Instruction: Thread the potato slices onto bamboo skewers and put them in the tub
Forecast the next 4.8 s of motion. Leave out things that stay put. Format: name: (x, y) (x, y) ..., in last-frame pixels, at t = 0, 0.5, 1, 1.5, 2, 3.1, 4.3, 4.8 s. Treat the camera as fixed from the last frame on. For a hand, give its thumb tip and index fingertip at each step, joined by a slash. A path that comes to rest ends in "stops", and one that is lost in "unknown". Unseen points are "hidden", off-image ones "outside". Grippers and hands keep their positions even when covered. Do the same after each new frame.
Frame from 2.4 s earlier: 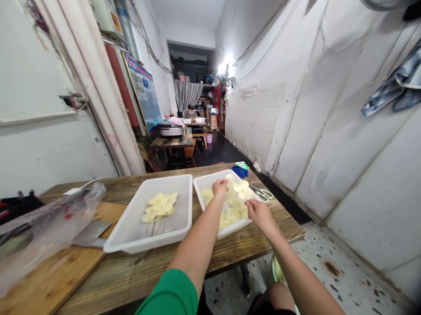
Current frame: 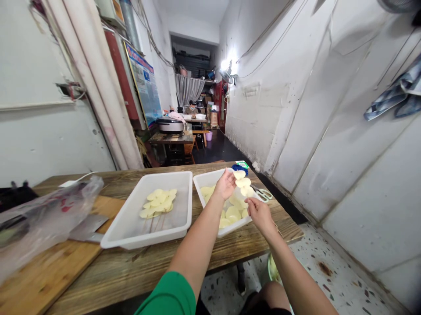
bamboo skewer with potato slices: (244, 186) (236, 184) (238, 178) (236, 176) (236, 177) (231, 182) (209, 174) (154, 194)
potato slice: (243, 183) (236, 181) (237, 176) (235, 174) (236, 175) (231, 179) (207, 172) (153, 193)
potato slice: (239, 175) (233, 172) (234, 169) (233, 166) (234, 167) (226, 170) (201, 164) (148, 189)
left hand: (231, 168)/(236, 173) (229, 167)/(240, 171) (241, 177)/(244, 175) (241, 178)/(243, 176) (240, 178)/(244, 180) (233, 174)/(234, 172) unknown
right hand: (248, 201)/(243, 203) (238, 199)/(233, 201) (239, 192)/(236, 201) (239, 196)/(236, 203) (240, 197)/(236, 203) (237, 200)/(232, 204) (217, 193)/(215, 199) (164, 202)/(162, 208)

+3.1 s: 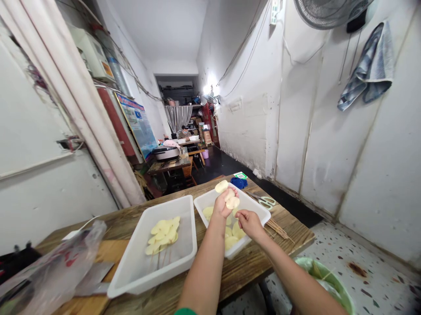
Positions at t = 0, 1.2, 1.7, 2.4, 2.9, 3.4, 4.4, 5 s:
bamboo skewer with potato slices: (229, 197) (205, 194) (157, 227) hidden hidden hidden hidden hidden
potato slice: (228, 194) (204, 193) (155, 225) hidden hidden hidden hidden hidden
potato slice: (222, 186) (197, 186) (150, 222) hidden hidden hidden hidden hidden
bamboo skewer: hidden hidden hidden hidden (272, 224) (267, 194) (255, 218) (245, 210)
potato slice: hidden hidden hidden hidden hidden hidden (242, 196) (233, 197)
right hand: (238, 214)/(234, 219) (216, 211)/(216, 218) (168, 232)/(167, 239) (281, 218)/(282, 218) (273, 219)/(275, 224) (274, 212)/(276, 218) (264, 238)/(262, 239) (252, 217)/(250, 221)

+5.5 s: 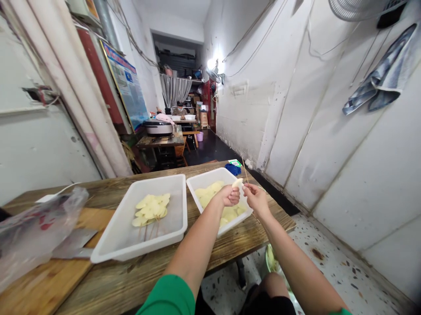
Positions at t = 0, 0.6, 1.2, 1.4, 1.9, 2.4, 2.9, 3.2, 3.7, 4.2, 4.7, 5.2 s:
white plastic tub of soaking potato slices: (219, 200) (219, 200) (219, 200) (219, 200) (221, 200) (224, 211) stops
bamboo skewer: (245, 172) (327, 230) hidden hidden hidden hidden (233, 199) (232, 197) stops
potato slice: (237, 184) (316, 224) hidden hidden hidden hidden hidden hidden hidden hidden hidden hidden
left hand: (241, 186)/(235, 190) (239, 203)/(236, 201) (237, 211)/(232, 209) (236, 212)/(231, 211) (233, 216)/(232, 212) (227, 229)/(228, 220) (224, 182)/(221, 184) (219, 179)/(218, 180) stops
right hand: (244, 186)/(243, 187) (320, 227)/(317, 232) (302, 248)/(298, 254) unknown

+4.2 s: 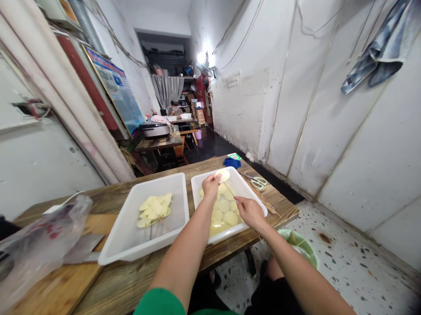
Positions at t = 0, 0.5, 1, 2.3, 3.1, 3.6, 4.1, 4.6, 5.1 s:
bamboo skewer: (230, 191) (229, 191) (229, 190) (232, 191) (232, 190) (227, 190) (223, 191) (239, 185) (234, 183)
potato slice: (222, 176) (220, 176) (222, 176) (226, 180) (228, 180) (224, 179) (219, 178) (240, 182) (236, 185)
left hand: (221, 173)/(220, 176) (218, 173)/(218, 176) (220, 174)/(219, 176) (223, 174)/(221, 177) (226, 180)/(224, 180) (217, 169)/(227, 173) (219, 174)/(218, 171) (231, 183)/(230, 184) (229, 194)/(225, 192)
right hand: (239, 202)/(234, 198) (239, 202)/(234, 198) (239, 202)/(234, 198) (239, 201)/(234, 195) (239, 198)/(234, 194) (228, 194)/(228, 197) (226, 199)/(224, 201) (237, 188)/(236, 191) (235, 191)/(233, 194)

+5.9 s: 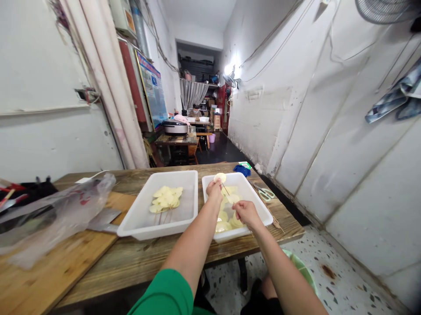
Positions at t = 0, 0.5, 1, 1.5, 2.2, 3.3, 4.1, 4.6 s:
bamboo skewer: (228, 192) (230, 193) (231, 192) (231, 192) (228, 193) (239, 191) (248, 188) (247, 187)
potato slice: (232, 199) (234, 198) (235, 197) (235, 197) (231, 195) (241, 193) (249, 191) (249, 192)
potato slice: (220, 179) (223, 179) (225, 175) (227, 177) (222, 180) (238, 184) (248, 180) (247, 181)
left hand: (220, 178)/(220, 181) (221, 179)/(223, 179) (222, 177)/(224, 179) (224, 177)/(225, 180) (220, 179)/(218, 180) (239, 184)/(241, 186) (240, 209)/(239, 203) (242, 205)/(236, 199)
right hand: (235, 207)/(232, 210) (236, 206)/(233, 209) (236, 204)/(233, 208) (236, 204)/(233, 209) (233, 203)/(232, 213) (239, 199)/(237, 207) (247, 196)/(242, 203) (246, 197)/(241, 201)

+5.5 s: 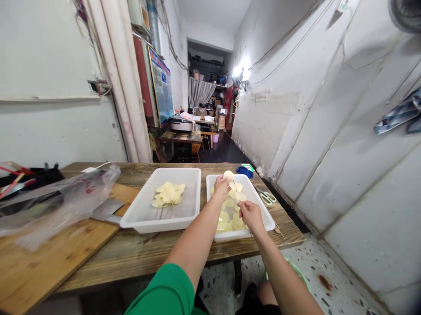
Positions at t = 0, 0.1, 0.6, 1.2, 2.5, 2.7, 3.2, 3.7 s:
potato slice: (239, 198) (240, 198) (239, 201) (240, 201) (240, 199) (241, 199) (245, 198) (239, 189)
potato slice: (236, 187) (236, 187) (236, 191) (236, 191) (236, 189) (236, 190) (241, 187) (235, 179)
potato slice: (228, 176) (229, 177) (229, 176) (230, 176) (233, 178) (234, 178) (241, 178) (234, 171)
left hand: (230, 177)/(228, 175) (229, 177)/(227, 176) (229, 177)/(227, 174) (230, 174)/(227, 178) (231, 175)/(229, 178) (232, 176)/(230, 178) (235, 175)/(239, 181) (239, 179)/(240, 179)
right hand: (239, 203)/(237, 208) (240, 204)/(238, 210) (242, 208)/(240, 217) (241, 208)/(239, 215) (242, 207)/(238, 214) (243, 206)/(238, 213) stops

